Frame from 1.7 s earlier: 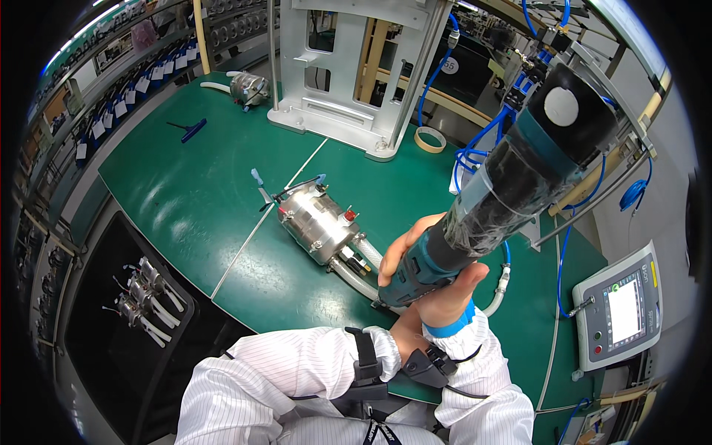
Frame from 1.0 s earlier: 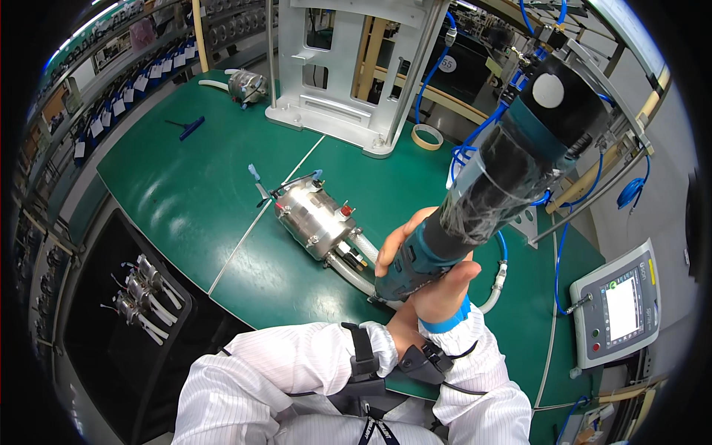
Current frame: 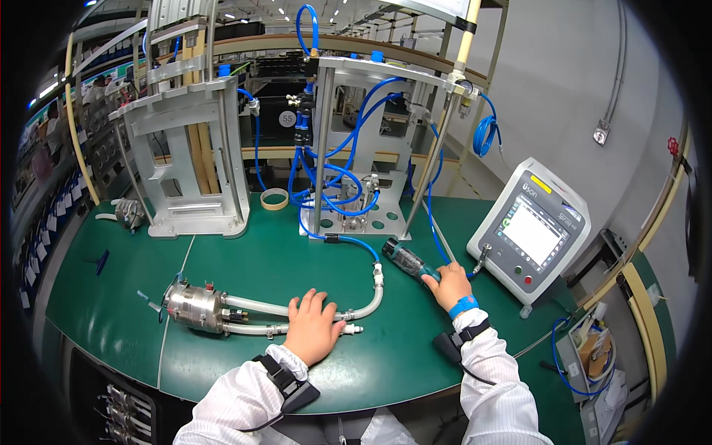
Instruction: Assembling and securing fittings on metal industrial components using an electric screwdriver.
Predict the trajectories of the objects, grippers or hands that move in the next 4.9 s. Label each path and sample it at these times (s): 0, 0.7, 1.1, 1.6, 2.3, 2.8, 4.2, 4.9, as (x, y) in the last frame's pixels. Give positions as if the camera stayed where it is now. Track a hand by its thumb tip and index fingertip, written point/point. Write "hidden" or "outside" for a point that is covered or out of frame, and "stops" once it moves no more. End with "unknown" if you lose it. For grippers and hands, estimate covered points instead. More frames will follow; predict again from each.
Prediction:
teal and black electric screwdriver: (416, 265) (428, 275) stops
steel canister with white hoses: (197, 307) (200, 307) (192, 304) (194, 305) (198, 301) (210, 297) (231, 299) (228, 302)
short white hose with plug: (334, 329) (334, 329) (334, 329) (334, 329) (297, 337) (310, 368) (352, 374) (413, 316)
small metal hose clamp: (349, 315) (349, 315) (341, 314) (343, 296) stops
small metal hose clamp: (270, 332) (270, 332) (270, 332) (270, 332) (270, 332) (270, 332) (270, 332) (299, 333)
left hand: (342, 325)/(332, 307) (341, 330)/(327, 326) (332, 318)/(321, 314) (328, 313)/(328, 295) (262, 324)/(262, 290) (270, 320)/(275, 303) (289, 320)/(292, 304) (294, 315)/(291, 293)
right hand: (424, 279)/(439, 274) (351, 295)/(356, 297) (354, 305)/(352, 304) (357, 298)/(356, 280) (279, 331)/(289, 339) (291, 349)/(298, 359) (333, 369)/(335, 368) (308, 335)/(314, 324)

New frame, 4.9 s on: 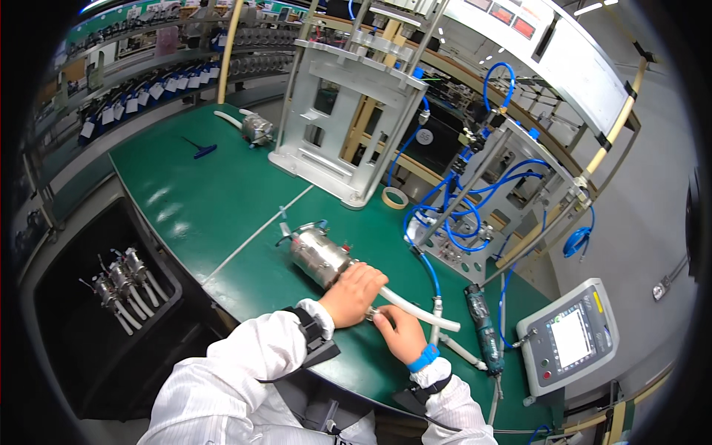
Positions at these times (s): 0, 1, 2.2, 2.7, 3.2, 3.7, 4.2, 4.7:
steel canister with white hoses: (320, 257) (328, 265) (252, 318) (196, 282) (75, 290) (99, 321) (99, 313) (92, 306)
small metal hose clamp: (370, 315) (387, 326) (355, 362) (355, 362) hidden hidden hidden hidden
left hand: (371, 299)/(385, 280) (374, 307)/(391, 288) (273, 355)/(282, 336) (217, 310)/(228, 315) (82, 305)/(85, 307) (115, 331)/(106, 342) (118, 325)/(115, 329) unknown
right hand: (376, 320)/(382, 315) (381, 336)/(391, 326) (385, 434)/(353, 423) outside/(242, 433) (276, 344)/(268, 306) (287, 333)/(278, 308) (274, 332)/(264, 305) (237, 294)/(216, 275)

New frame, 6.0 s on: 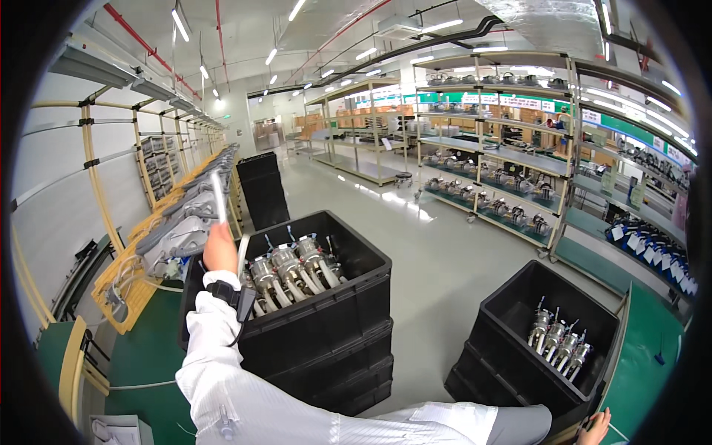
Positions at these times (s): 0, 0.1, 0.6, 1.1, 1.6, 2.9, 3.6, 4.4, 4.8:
steel canister with white hoses: (226, 261) (262, 244) (595, 331) (610, 432) hidden hidden hidden hidden hidden
left hand: (227, 223)/(227, 229) (262, 188)/(261, 191) (647, 267)/(639, 270) unknown
right hand: (579, 431)/(598, 415) (579, 431)/(597, 417) outside/(597, 433) unknown

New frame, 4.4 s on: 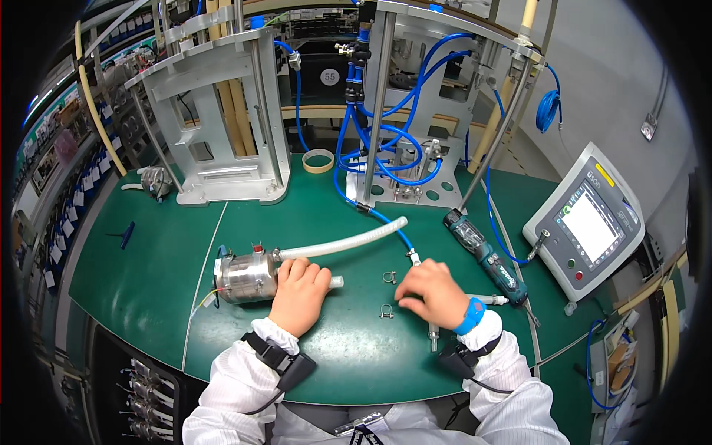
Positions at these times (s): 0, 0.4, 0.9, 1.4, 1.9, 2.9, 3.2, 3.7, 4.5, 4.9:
steel canister with white hoses: (247, 278) (254, 279) (253, 280) (254, 278) (254, 278) (253, 279) (255, 278) (260, 281) (270, 284) (269, 284)
small metal hose clamp: (386, 311) (385, 308) (358, 320) (366, 324) (373, 314) (389, 297) (392, 306) (382, 298) (365, 308) (362, 306)
left hand: (327, 288)/(323, 280) (331, 298)/(329, 285) (330, 296)/(327, 287) (332, 295)/(328, 287) (332, 294)/(328, 288) (331, 295)/(330, 285) (331, 296)/(332, 284) (340, 302)/(341, 285) (350, 310)/(353, 291) (350, 310)/(352, 292)
right hand: (405, 302)/(400, 293) (393, 315)/(392, 309) (374, 328)/(375, 316) (371, 334)/(374, 323) (380, 321)/(380, 313) (388, 295)/(396, 289) (392, 301)/(395, 293) (384, 314)/(385, 295) (371, 318)/(370, 302) (365, 317)/(369, 299)

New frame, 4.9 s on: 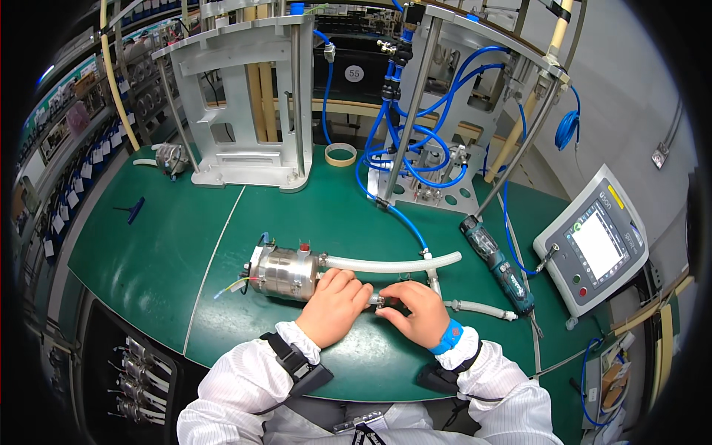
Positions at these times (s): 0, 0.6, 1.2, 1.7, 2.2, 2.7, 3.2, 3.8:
short white hose with plug: (482, 308) (482, 308) (482, 308) (475, 304) (454, 296) (419, 301) (409, 313) (394, 315)
left hand: (364, 306)/(369, 288) (364, 308)/(369, 289) (364, 306)/(369, 289) (362, 309)/(368, 294) (360, 307)/(364, 292) (359, 310)/(364, 295) (363, 313)/(367, 303) (365, 310)/(366, 304)
right hand: (379, 313)/(385, 295) (373, 307)/(378, 296) (375, 314)/(376, 297) (459, 314)/(466, 297) (442, 309)/(423, 302) (401, 314)/(403, 301) (389, 319)/(404, 316) (390, 316)/(403, 319)

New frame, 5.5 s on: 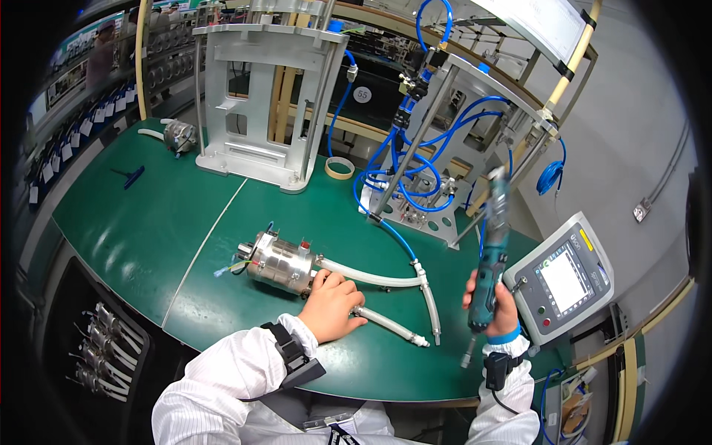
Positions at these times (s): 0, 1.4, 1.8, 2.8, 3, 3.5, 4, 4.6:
teal and black electric screwdriver: (491, 256) (422, 216) (409, 215) (413, 213) (411, 216) (406, 226) (416, 221) (417, 229)
left hand: (362, 321)/(359, 306) (359, 322)/(357, 298) (359, 314)/(360, 292) (355, 315)/(358, 287) (357, 314)/(360, 290) (359, 312)/(364, 294) (357, 315)/(364, 289) (356, 316)/(358, 289)
right hand: (492, 282)/(469, 278) (436, 264)/(385, 227) (368, 285)/(369, 239) (366, 285)/(370, 232) (362, 289)/(370, 236) (358, 297)/(362, 247) (362, 291)/(366, 238) (360, 296)/(369, 242)

